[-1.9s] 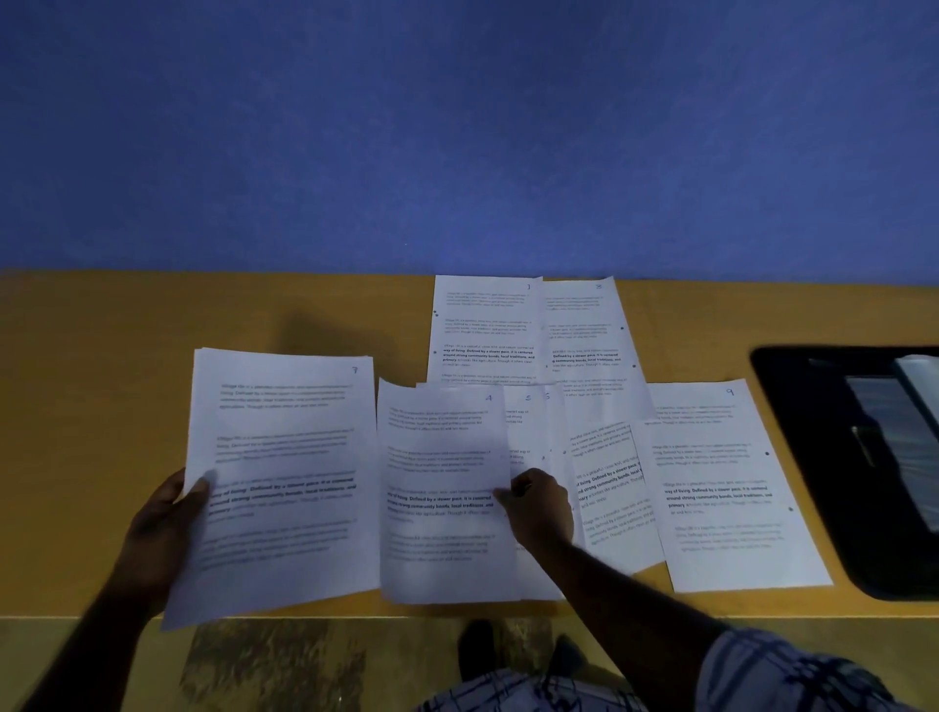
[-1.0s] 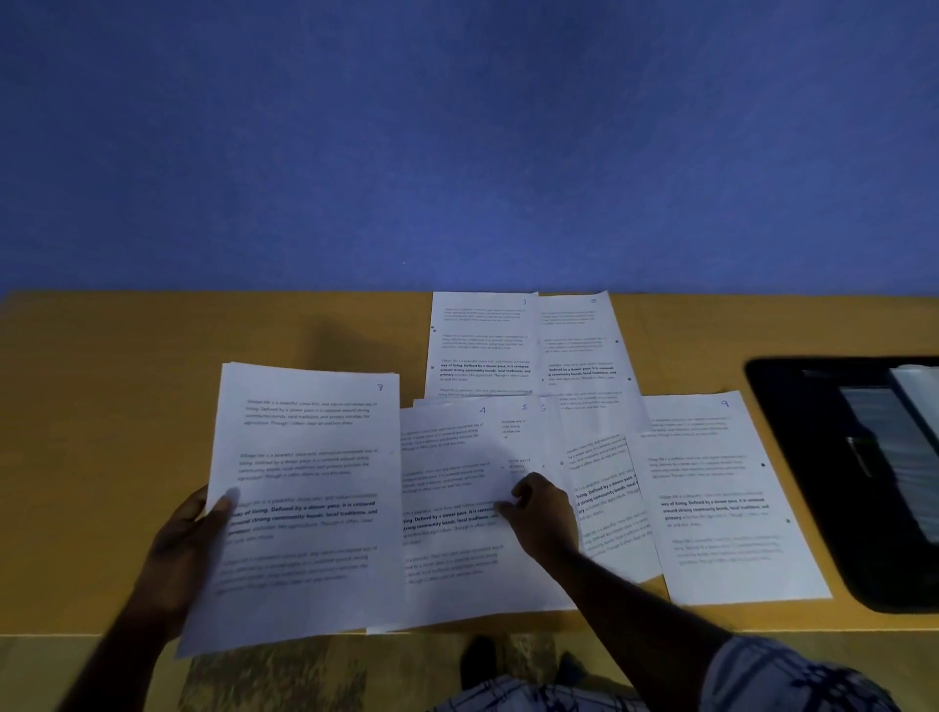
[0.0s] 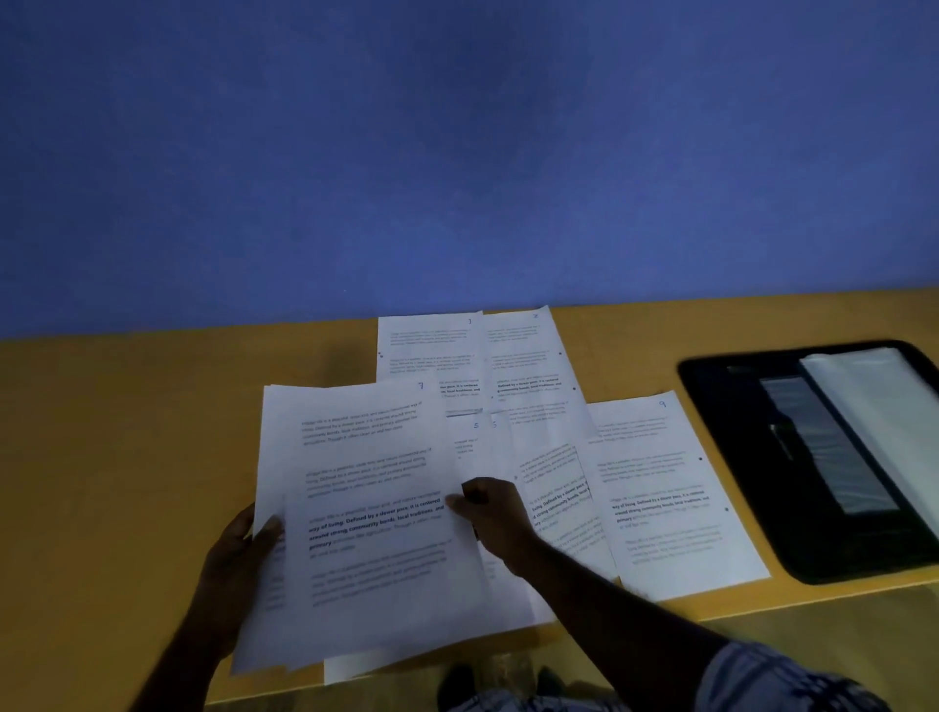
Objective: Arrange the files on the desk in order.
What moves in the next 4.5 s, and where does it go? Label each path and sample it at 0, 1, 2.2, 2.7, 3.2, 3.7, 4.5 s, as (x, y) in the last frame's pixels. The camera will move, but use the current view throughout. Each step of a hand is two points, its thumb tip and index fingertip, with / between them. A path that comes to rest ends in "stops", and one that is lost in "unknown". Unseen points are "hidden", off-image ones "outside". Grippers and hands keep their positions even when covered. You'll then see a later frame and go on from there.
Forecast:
printed sheet numbered 7: (379, 514) (624, 488) (577, 505) (603, 438) stops
printed sheet numbered 2: hidden (415, 523) (441, 538) (461, 540) (532, 518) (595, 453) (625, 350)
printed sheet numbered 10: hidden hidden hidden hidden hidden (467, 526) (485, 470)
left hand: (275, 519)/(286, 498) (336, 516)/(340, 497) (354, 538)/(362, 520) (373, 538)/(377, 518) (420, 521)/(420, 500) (436, 490)/(437, 470) (433, 465)/(439, 453)
right hand: (446, 499)/(460, 516) (673, 485)/(673, 499) (572, 514)/(578, 526) (553, 509)/(562, 524) (539, 527)/(541, 526) (616, 467)/(618, 475) (636, 368)/(638, 375)

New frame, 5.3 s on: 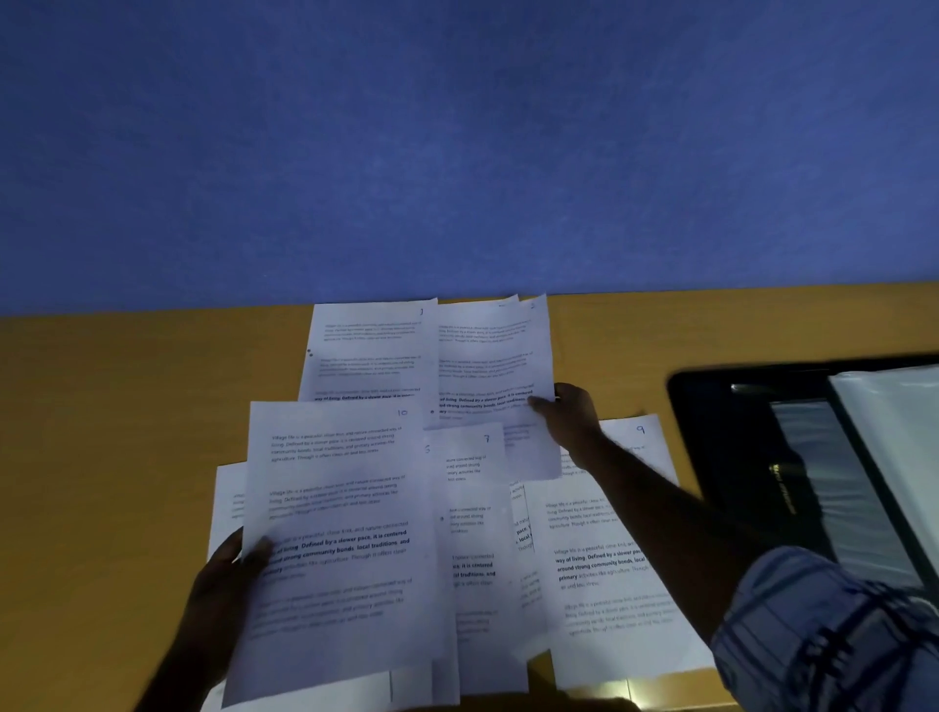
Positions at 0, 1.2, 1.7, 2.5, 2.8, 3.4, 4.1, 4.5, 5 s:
printed sheet numbered 2: (496, 389) (463, 369) (455, 356) stops
printed sheet numbered 10: (340, 543) (357, 527) (383, 499) (532, 459) (621, 476) (748, 528) (799, 551) (782, 565) (774, 572)
printed sheet numbered 9: (616, 558) (616, 558) (616, 558) (616, 558) (616, 558) (629, 559) (661, 604) (677, 616) (686, 622)
left hand: (271, 544)/(289, 528) (293, 524)/(305, 506) (317, 495)/(330, 479) (427, 467)/(436, 449) (508, 534)/(513, 520) (668, 683)/(647, 610) (678, 703)/(646, 674) (680, 701)/(659, 668) (675, 692)/(657, 648)
right hand: (532, 399)/(532, 397) (493, 397)/(501, 379) (501, 408)/(502, 414) (593, 471)/(603, 483) (681, 502)/(681, 504) (816, 549)/(812, 553) (870, 556)/(869, 563) (837, 571)/(831, 574) (839, 579)/(828, 576)

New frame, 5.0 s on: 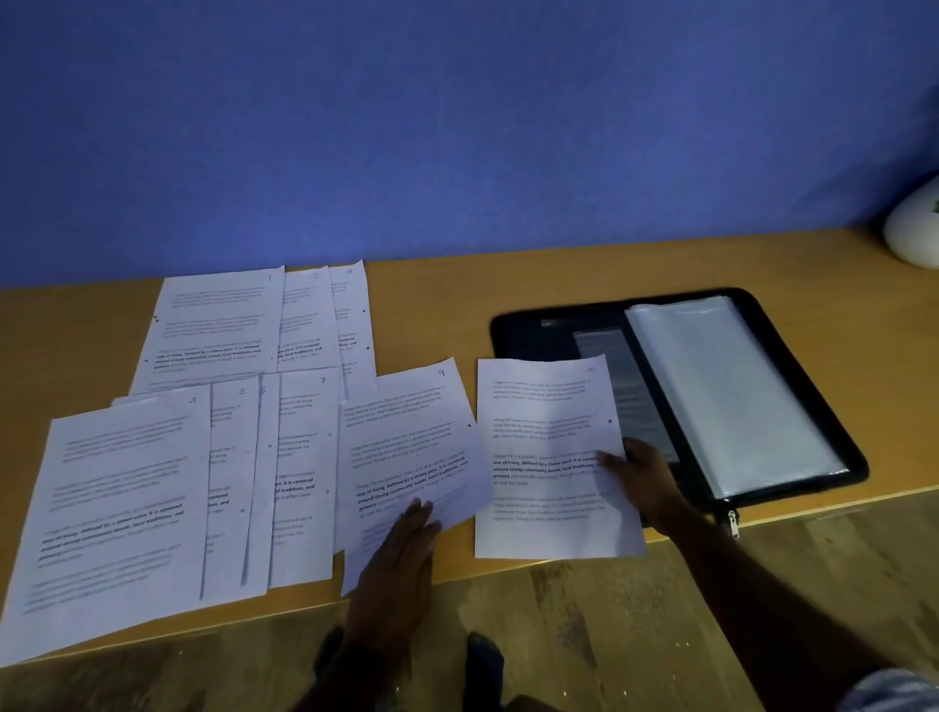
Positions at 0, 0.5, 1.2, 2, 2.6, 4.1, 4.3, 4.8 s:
printed sheet numbered 10: (555, 458) (519, 471) (469, 425) (486, 394) (507, 377) (422, 386) stops
printed sheet numbered 9: (412, 462) (438, 468) (427, 469) (458, 438) (485, 417) (435, 451) (433, 449) (389, 465)
left hand: (431, 538)/(435, 517) (451, 550)/(462, 545) (342, 518)/(331, 487) (340, 530)/(318, 496) (344, 538)/(316, 494) (335, 531)/(308, 495) (334, 532)/(307, 495) (318, 517)/(294, 494)
right hand: (599, 453)/(594, 455) (518, 442)/(513, 457) (480, 471)/(477, 458) (511, 449)/(507, 436) (539, 436)/(528, 428) (494, 447)/(510, 438) (495, 445)/(505, 445) (448, 471)/(453, 468)

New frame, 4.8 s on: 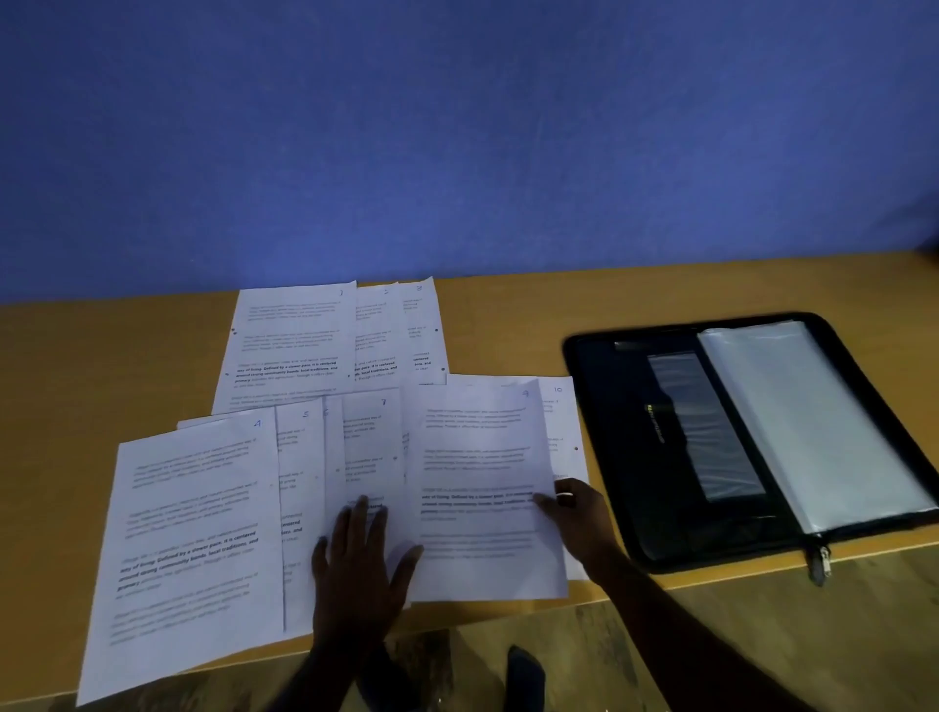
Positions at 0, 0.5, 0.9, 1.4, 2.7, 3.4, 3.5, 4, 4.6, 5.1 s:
printed sheet numbered 10: (560, 440) (556, 453) (556, 463) (584, 470) stops
printed sheet numbered 9: (481, 492) (463, 496) (460, 506) (466, 504) (478, 505) (486, 495) (491, 494) (498, 517) (403, 616) (403, 616)
printed sheet numbered 8: (441, 488) (441, 488) (441, 488) (441, 488) (354, 532) (389, 545) (392, 545) (393, 577) (375, 706) (361, 709)
left hand: (416, 543)/(382, 516) (413, 560)/(380, 517) (401, 569)/(368, 523) (348, 558)/(319, 519) (327, 569)/(312, 610) (359, 645)/(362, 632) (360, 649)/(362, 636) (363, 686)/(372, 676) outside outside/(334, 664)
right hand: (537, 498)/(542, 496) (542, 514)/(548, 479) (559, 506)/(557, 471) (479, 516)/(494, 466) (381, 618)/(389, 618) (484, 554)/(487, 509) (489, 546)/(491, 499) (489, 538)/(488, 490) (491, 633)/(509, 664) (446, 657)/(447, 634)

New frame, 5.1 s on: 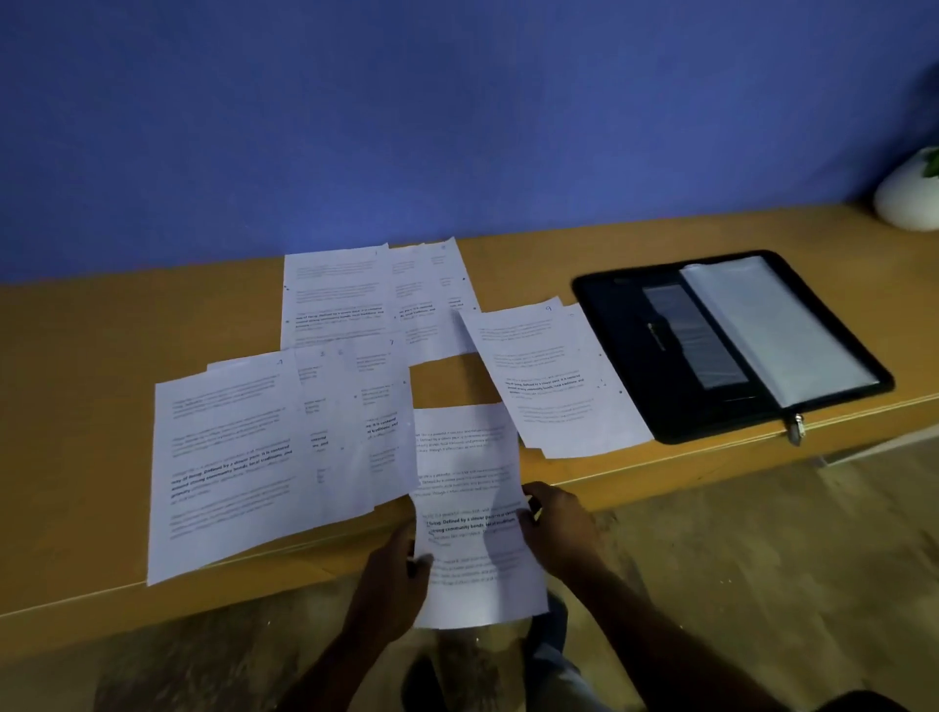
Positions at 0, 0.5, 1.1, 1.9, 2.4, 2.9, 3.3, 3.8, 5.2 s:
printed sheet numbered 4: (230, 457) (230, 457) (230, 457) (230, 457) (231, 457) (203, 459) (196, 461) (169, 469) (166, 463)
printed sheet numbered 8: (474, 517) (496, 478) (515, 449) (521, 409) (485, 404) (483, 400) (479, 397) (484, 402) (487, 405)
printed sheet numbered 5: (326, 432) (326, 432) (326, 432) (326, 432) (326, 432) (312, 438) (309, 437) (284, 445) (274, 434)
printed sheet numbered 6: (358, 426) (358, 426) (358, 426) (358, 426) (358, 426) (355, 432) (352, 431) (336, 437) (324, 408)
left hand: (431, 555)/(429, 522) (444, 531)/(436, 503) (436, 484)/(427, 463) (426, 451)/(397, 424) (339, 447)/(304, 438) (303, 467)/(273, 440) (311, 488)/(290, 450) (277, 495)/(255, 457) (370, 499)/(349, 455)
right hand: (520, 505)/(516, 493) (557, 464)/(553, 472) (567, 435)/(564, 436) (573, 398)/(579, 397) (533, 398)/(538, 388) (433, 459)/(450, 414) (392, 469)/(407, 425) (399, 481)/(407, 432) (419, 473)/(437, 420)

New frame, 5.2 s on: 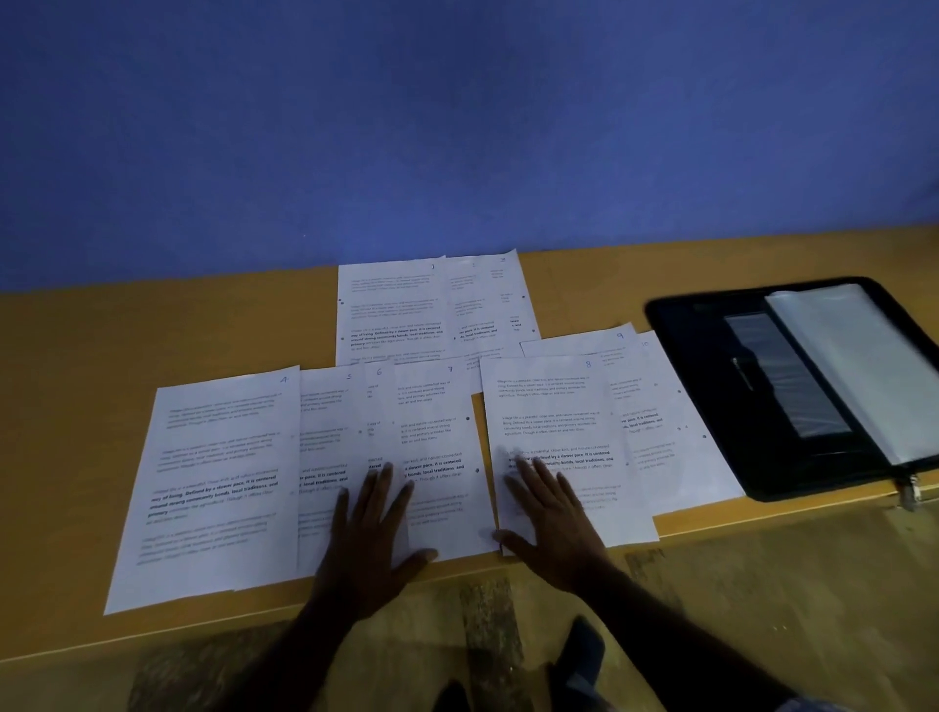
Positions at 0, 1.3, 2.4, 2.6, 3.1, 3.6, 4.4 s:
printed sheet numbered 9: (640, 421) (640, 421) (640, 421) (640, 421) (640, 421) (620, 405) (639, 416)
printed sheet numbered 8: (562, 448) (525, 447) (514, 444) (507, 444) (507, 438) (516, 434) (516, 434)
printed sheet numbered 5: (332, 467) (330, 450) (363, 443) stops
printed sheet numbered 6: (383, 440) (379, 429) (429, 413) stops
left hand: (432, 547)/(407, 491) (414, 540)/(390, 490) (426, 540)/(403, 486) (428, 537)/(405, 482) (432, 539)/(406, 484) (443, 543)/(417, 490) (531, 495)/(502, 449)
right hand: (492, 528)/(506, 462) (466, 492)/(485, 448) (508, 496)/(510, 446) (500, 496)/(500, 450) (494, 489)/(492, 449) (593, 443)/(593, 419) (588, 462)/(581, 429)

